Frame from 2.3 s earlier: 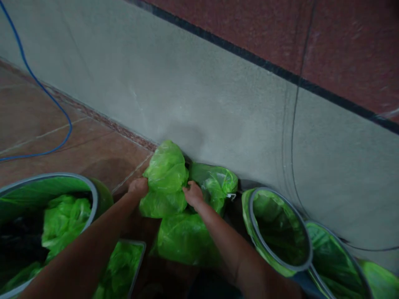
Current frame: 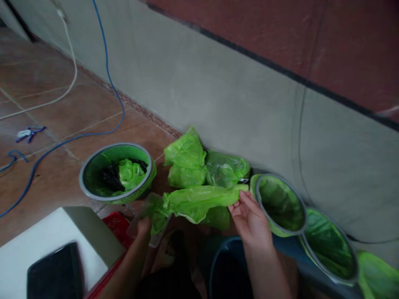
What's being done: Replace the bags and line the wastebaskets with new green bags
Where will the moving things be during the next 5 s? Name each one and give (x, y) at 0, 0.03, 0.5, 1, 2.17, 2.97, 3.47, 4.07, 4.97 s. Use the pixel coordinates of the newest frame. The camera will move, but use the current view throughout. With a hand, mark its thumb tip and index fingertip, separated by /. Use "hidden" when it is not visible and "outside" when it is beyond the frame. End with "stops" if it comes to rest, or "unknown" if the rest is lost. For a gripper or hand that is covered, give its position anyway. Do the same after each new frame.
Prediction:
empty green bin liner: (198, 202) (199, 203) hidden hidden outside hidden hidden hidden hidden

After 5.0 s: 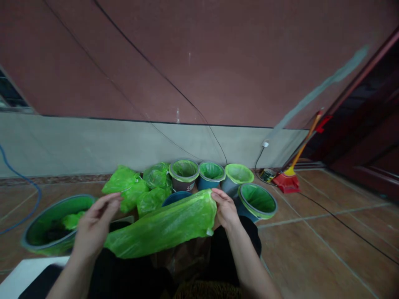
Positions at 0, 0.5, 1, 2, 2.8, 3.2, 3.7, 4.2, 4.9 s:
empty green bin liner: (165, 226) (166, 226) (163, 226) (161, 227) (164, 203) (153, 220) (173, 215) (180, 214) (193, 179)
left hand: (122, 203)/(123, 196) (174, 208)/(176, 207) (164, 204)/(166, 203) (148, 184)/(152, 183) (93, 169)/(88, 175) (91, 162)/(84, 166) (148, 163)/(151, 163) (175, 183)/(176, 178) (156, 202)/(153, 196)
right hand: (211, 194)/(213, 191) (207, 188)/(209, 186) (187, 201)/(188, 197) (215, 208)/(214, 213) (233, 189)/(228, 189) (220, 205)/(217, 200) (194, 180)/(195, 164) (182, 167)/(183, 171) (234, 148)/(234, 150)

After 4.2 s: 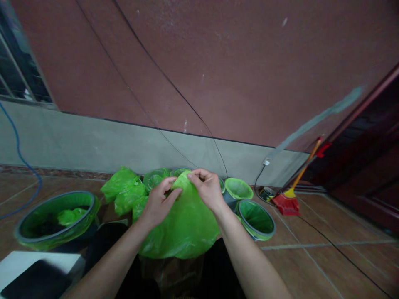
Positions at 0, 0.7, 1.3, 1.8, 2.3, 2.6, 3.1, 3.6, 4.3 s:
empty green bin liner: (181, 220) (196, 188) (191, 184) (193, 184) (232, 185) (230, 200) (198, 191) (188, 192) (230, 215)
left hand: (179, 189)/(180, 184) (157, 206)/(155, 200) (146, 195)/(147, 194) (138, 191)/(140, 192) (170, 207)/(174, 213) (179, 203)/(182, 209) (155, 201)/(158, 201) unknown
right hand: (189, 175)/(188, 179) (237, 163)/(237, 165) (246, 176)/(246, 178) (248, 189)/(248, 189) (190, 209)/(186, 209) (176, 217)/(172, 216) (224, 206)/(223, 196) (237, 201)/(235, 200) (194, 232)/(187, 227)

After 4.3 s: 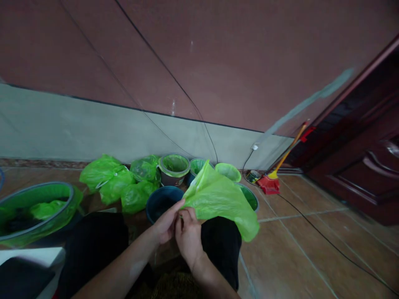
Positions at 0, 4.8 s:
empty green bin liner: (218, 199) (170, 200)
right hand: (182, 217)/(176, 213) (163, 206)/(164, 205)

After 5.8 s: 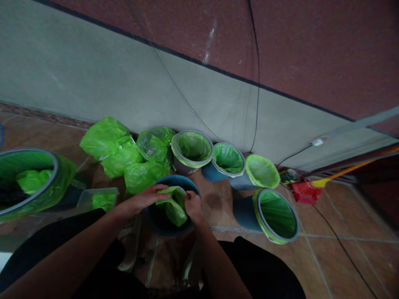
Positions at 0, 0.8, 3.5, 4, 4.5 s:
left hand: (168, 198)/(170, 190) (149, 191)/(151, 188) unknown
right hand: (185, 198)/(183, 194) (203, 195)/(206, 190) (201, 193)/(199, 192) unknown

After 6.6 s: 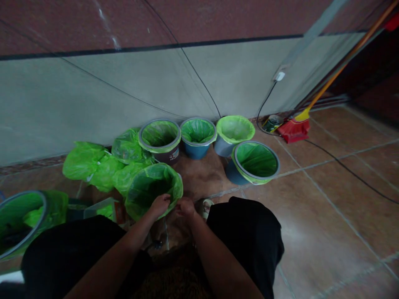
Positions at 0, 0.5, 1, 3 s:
left hand: (169, 201)/(173, 199) (166, 205)/(171, 201) (172, 190)/(170, 181) unknown

